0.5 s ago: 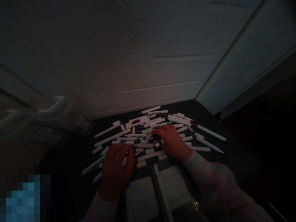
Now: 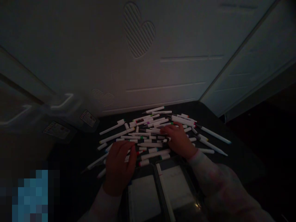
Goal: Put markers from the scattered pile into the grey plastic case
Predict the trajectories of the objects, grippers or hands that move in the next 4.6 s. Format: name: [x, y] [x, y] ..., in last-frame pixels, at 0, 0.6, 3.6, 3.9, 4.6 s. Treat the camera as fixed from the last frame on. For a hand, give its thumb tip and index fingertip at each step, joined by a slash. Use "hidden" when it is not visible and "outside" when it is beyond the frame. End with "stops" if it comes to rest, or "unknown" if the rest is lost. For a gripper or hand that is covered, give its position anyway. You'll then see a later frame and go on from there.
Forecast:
white marker with dark band: hidden [165, 139] [221, 158] [216, 162] [198, 164]
right hand: [172, 141]/[160, 135] [173, 143]/[162, 138] [208, 151]/[208, 162] [202, 155]/[200, 160] [190, 162]/[187, 158]

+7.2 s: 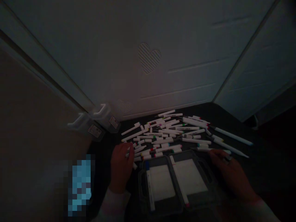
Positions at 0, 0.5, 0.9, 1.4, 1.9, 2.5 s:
white marker with dark band: [226, 160] [231, 160] [236, 161] [235, 159] [234, 159] [235, 157]
white marker cap: [128, 153] [123, 153] [123, 154] [121, 154] [123, 154] [126, 153]
left hand: [132, 148]/[133, 146] [127, 148]/[128, 145] [127, 148]/[127, 145] [125, 148]/[126, 145] [126, 148]/[127, 145] [129, 148]/[130, 146]

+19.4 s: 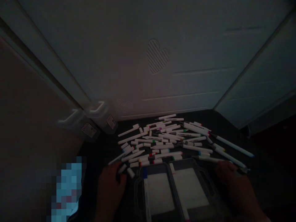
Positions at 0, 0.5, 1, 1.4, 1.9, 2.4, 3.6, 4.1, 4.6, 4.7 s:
white marker with dark band: [239, 170] [238, 169] [237, 168] [237, 170] [265, 206] [230, 170] [238, 146] [194, 144] [198, 141] [198, 142]
left hand: [121, 171]/[122, 163] [122, 170]/[123, 162] [128, 177]/[133, 174] [130, 177]/[133, 175] [131, 177]/[131, 172] [130, 177]/[130, 172] [129, 176]/[129, 172] [125, 177]/[126, 171] unknown

